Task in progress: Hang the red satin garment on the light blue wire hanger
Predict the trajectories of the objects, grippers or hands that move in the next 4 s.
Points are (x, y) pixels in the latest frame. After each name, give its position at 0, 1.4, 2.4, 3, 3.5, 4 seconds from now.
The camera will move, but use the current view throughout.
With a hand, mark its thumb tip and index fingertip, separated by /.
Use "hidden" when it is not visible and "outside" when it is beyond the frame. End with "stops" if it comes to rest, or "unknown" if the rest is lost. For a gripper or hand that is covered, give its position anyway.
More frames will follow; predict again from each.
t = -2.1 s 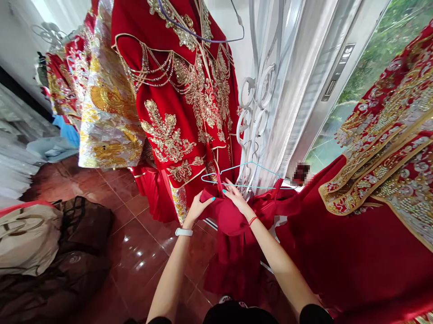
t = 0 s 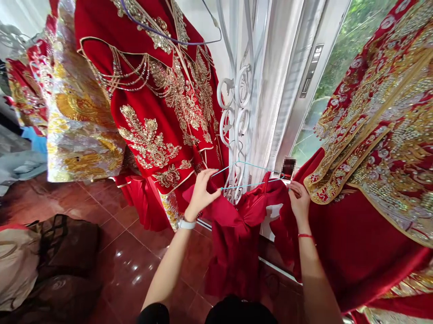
red satin dress: (238, 232) (245, 234) (240, 227) (239, 225) (232, 223) (235, 225)
left hand: (221, 188)/(219, 173) (269, 189)/(271, 185) (266, 190)/(271, 189) (247, 193)/(254, 186) (185, 219)/(187, 217) (208, 187)/(195, 175)
right hand: (287, 189)/(288, 182) (303, 198)/(302, 204) (279, 185)/(282, 177) (377, 201)/(370, 199) (401, 206)/(379, 194) (294, 182)/(301, 177)

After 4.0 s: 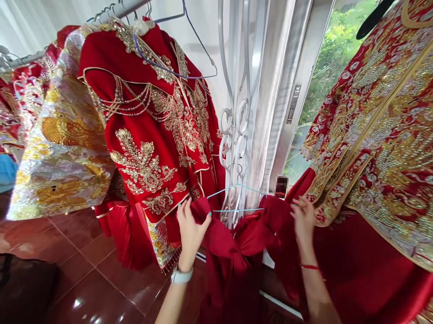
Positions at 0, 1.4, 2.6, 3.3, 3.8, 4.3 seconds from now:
red satin dress: (237, 257) (236, 259) (235, 287) (235, 289) (235, 290) (230, 288)
left hand: (207, 212)/(192, 199) (185, 210)/(187, 201) (198, 251)/(187, 242) (203, 250)/(190, 240) (199, 255)/(186, 250) (191, 243)/(179, 235)
right hand: (294, 203)/(299, 197) (286, 210)/(282, 204) (272, 231)/(266, 230) (267, 234)/(264, 232) (268, 233)/(262, 230) (257, 220)/(255, 213)

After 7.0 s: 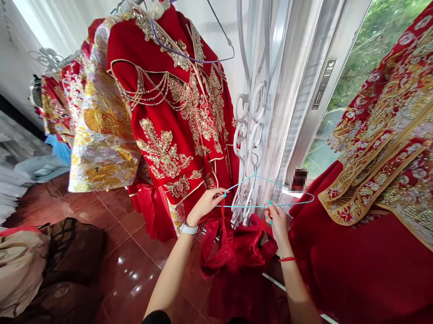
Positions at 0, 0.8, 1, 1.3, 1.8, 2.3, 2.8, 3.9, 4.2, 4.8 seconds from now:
red satin dress: (240, 261) (258, 272) (257, 267) (257, 263) (254, 264) (246, 254) (244, 263) stops
left hand: (226, 197)/(228, 193) (222, 201)/(219, 206) (224, 201)/(222, 206) (223, 200)/(221, 206) (225, 199)/(223, 205) (213, 243)/(212, 234) (202, 232)/(199, 231) (205, 215)/(202, 206) (208, 214)/(205, 201) (212, 210)/(213, 203)
right hand: (268, 204)/(268, 208) (322, 213)/(333, 201) (317, 207)/(324, 192) (307, 198)/(305, 193) (287, 198)/(285, 188) (293, 199)/(285, 191) (219, 242)/(213, 242) (212, 222)/(211, 220) (216, 203)/(219, 197) (224, 207)/(222, 208)

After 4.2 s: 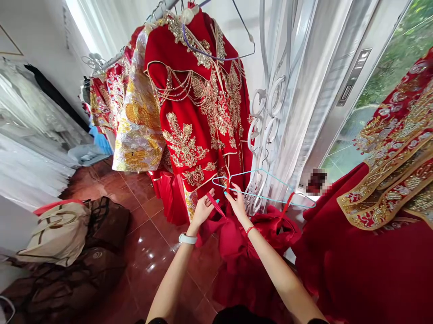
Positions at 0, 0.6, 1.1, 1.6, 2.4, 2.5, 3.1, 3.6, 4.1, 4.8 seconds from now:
red satin dress: (247, 252) (247, 250) (253, 247) (254, 243) (259, 247) (258, 246) (261, 248) (261, 247) (258, 245) (250, 241)
left hand: (220, 203)/(217, 191) (224, 198)/(225, 193) (232, 200)/(231, 199) (220, 197)/(222, 193) (292, 204)/(294, 192) (293, 200)/(295, 193) (292, 205)/(292, 202) (294, 207)/(294, 205) (289, 207)/(293, 206) (222, 197)/(218, 185)
right hand: (228, 193)/(230, 189) (234, 198)/(233, 200) (238, 199)/(236, 201) (289, 210)/(288, 206) (306, 217)/(312, 217) (309, 215)/(317, 216) (322, 207)/(334, 208) (317, 202)/(320, 197) (295, 202)/(297, 196) (261, 212)/(258, 207)

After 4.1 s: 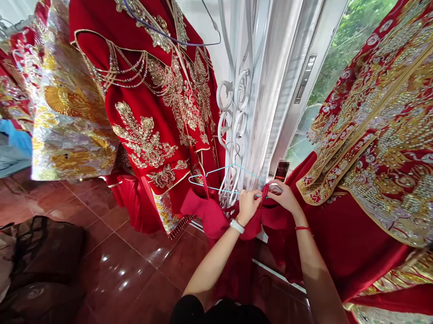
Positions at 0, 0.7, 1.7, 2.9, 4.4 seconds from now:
red satin dress: (235, 238) (228, 237) (225, 235) (233, 233) (237, 231)
left hand: (261, 197)/(264, 196) (196, 197)/(192, 185) (199, 191)/(190, 196) (238, 190)/(241, 184) (261, 190)/(264, 188)
right hand: (265, 193)/(267, 187) (235, 207)/(233, 202) (204, 196)/(203, 194) (276, 195)/(273, 190) (272, 179)/(266, 178)

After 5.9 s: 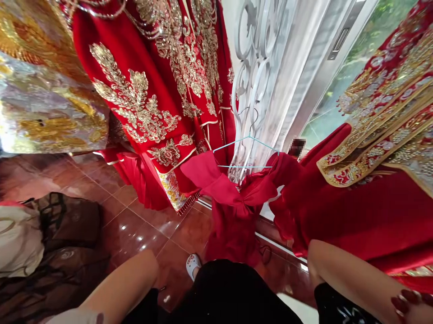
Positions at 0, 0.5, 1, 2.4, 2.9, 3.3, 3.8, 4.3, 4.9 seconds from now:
red satin dress: (235, 205) (235, 205) (237, 204) (243, 211) (248, 219) (246, 223) (246, 224) (241, 225) (239, 230)
light blue wire hanger: (245, 153) (245, 153) (245, 153) (251, 155) (262, 147) (269, 143) (273, 144) (257, 152) (257, 152)

